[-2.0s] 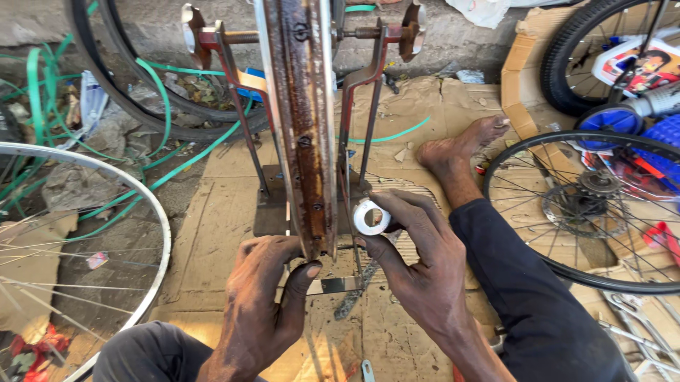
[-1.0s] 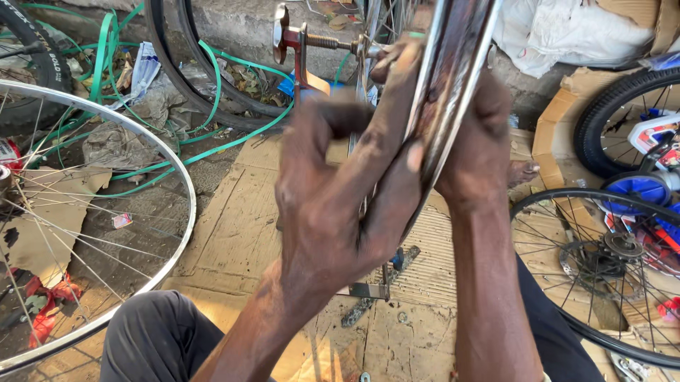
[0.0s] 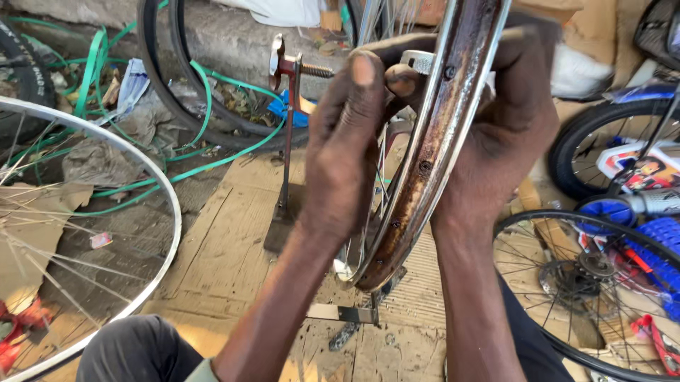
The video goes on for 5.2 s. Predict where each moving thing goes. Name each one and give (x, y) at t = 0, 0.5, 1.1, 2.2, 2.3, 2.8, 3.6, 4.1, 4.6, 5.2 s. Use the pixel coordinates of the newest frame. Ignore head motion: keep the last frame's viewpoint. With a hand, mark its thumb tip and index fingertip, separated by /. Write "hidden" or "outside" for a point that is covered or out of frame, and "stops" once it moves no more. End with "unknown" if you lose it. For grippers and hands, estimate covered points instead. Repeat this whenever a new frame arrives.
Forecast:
rusty spoked bicycle wheel: (433, 133) (433, 126) (443, 115) (450, 113) (441, 113) (439, 114) (452, 103) (457, 146) (443, 164) (428, 169)
round silver spoke wrench: (422, 63) hidden hidden (432, 50) (423, 67) (423, 32) hidden hidden hidden hidden
left hand: (364, 80)/(406, 49) (417, 70)/(426, 89) (409, 241)/(398, 184) (431, 179)/(418, 134) (426, 179)/(415, 131) (426, 166)/(415, 117) (442, 102)/(425, 39) (435, 104)/(421, 61) (409, 62)/(421, 82) (410, 64)/(414, 83)
right hand: (415, 78)/(447, 69) (418, 114)/(439, 125) (419, 92)/(469, 61) (490, 55)/(442, 57) (477, 44)/(440, 52) (452, 40)/(446, 27) (447, 71)/(458, 36) (445, 75)/(463, 54) (504, 55)/(493, 76) (468, 66)/(474, 77)

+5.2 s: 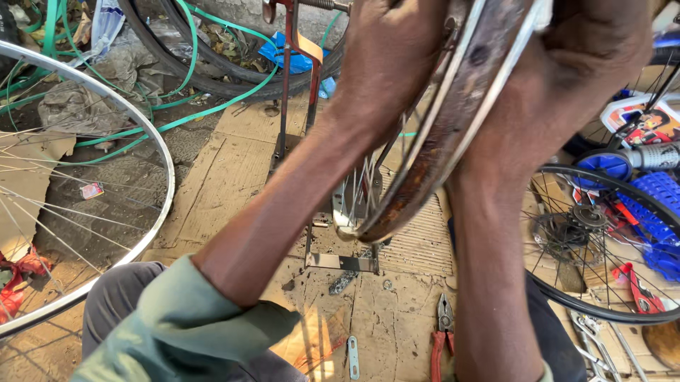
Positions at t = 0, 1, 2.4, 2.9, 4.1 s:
rusty spoked bicycle wheel: (446, 117) (464, 43) (474, 48) (459, 68) (459, 69)
round silver spoke wrench: hidden outside (446, 8) outside hidden
left hand: outside/(438, 12) (406, 180)/(406, 138) (423, 158)/(421, 77) (418, 159)/(421, 84) (411, 176)/(422, 122)
right hand: outside outside (444, 5)/outside (499, 12)/outside (465, 16)/(454, 3)

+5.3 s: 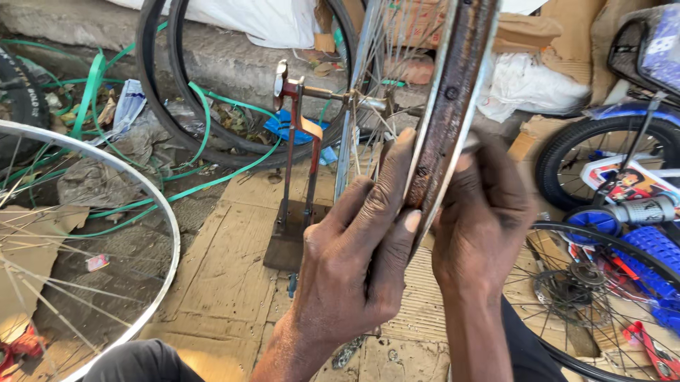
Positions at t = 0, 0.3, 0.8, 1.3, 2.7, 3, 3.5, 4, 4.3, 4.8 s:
rusty spoked bicycle wheel: (438, 138) (427, 142) (428, 140) (437, 137) (431, 149) (425, 145) (435, 148) (418, 169) (407, 185) (380, 190)
round silver spoke wrench: (467, 141) (453, 130) (431, 112) (410, 95) hidden hidden (415, 117) (468, 134) (465, 242) (425, 300)
left hand: (409, 213)/(407, 145) (408, 200)/(403, 137) (411, 194)/(411, 133) (416, 195)/(414, 133) (407, 80)/(416, 116) (421, 94)/(415, 140) (360, 217)/(358, 183) (389, 241)/(383, 205) (344, 267)/(358, 254) (286, 210)/(313, 205)
right hand: (458, 162)/(466, 136) (422, 190)/(426, 168) (424, 130)/(433, 120) (429, 120)/(435, 103) (425, 123)/(445, 138) (388, 147)/(446, 113) (397, 131)/(449, 123) (468, 156)/(484, 129) (457, 253)/(468, 223) (420, 303)/(417, 287)

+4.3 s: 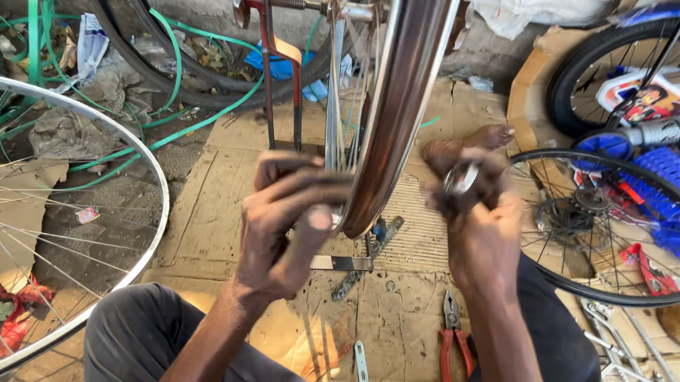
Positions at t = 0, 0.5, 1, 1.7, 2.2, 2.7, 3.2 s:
rusty spoked bicycle wheel: (395, 111) (368, 124) (375, 129) (382, 135) (383, 144) (401, 124) (414, 121)
round silver spoke wrench: (461, 178) (419, 241) (392, 266) (387, 271) (385, 274) stops
left hand: (327, 206)/(345, 194) (263, 150)/(295, 146) (331, 200)/(317, 164) (320, 147)/(321, 134) (353, 112)/(344, 67) (341, 119)/(384, 113) (277, 117)/(286, 147)
right hand: (453, 190)/(464, 158) (414, 244)/(411, 230) (384, 268)/(381, 256) (379, 273)/(378, 263) (375, 278)/(375, 267) stops

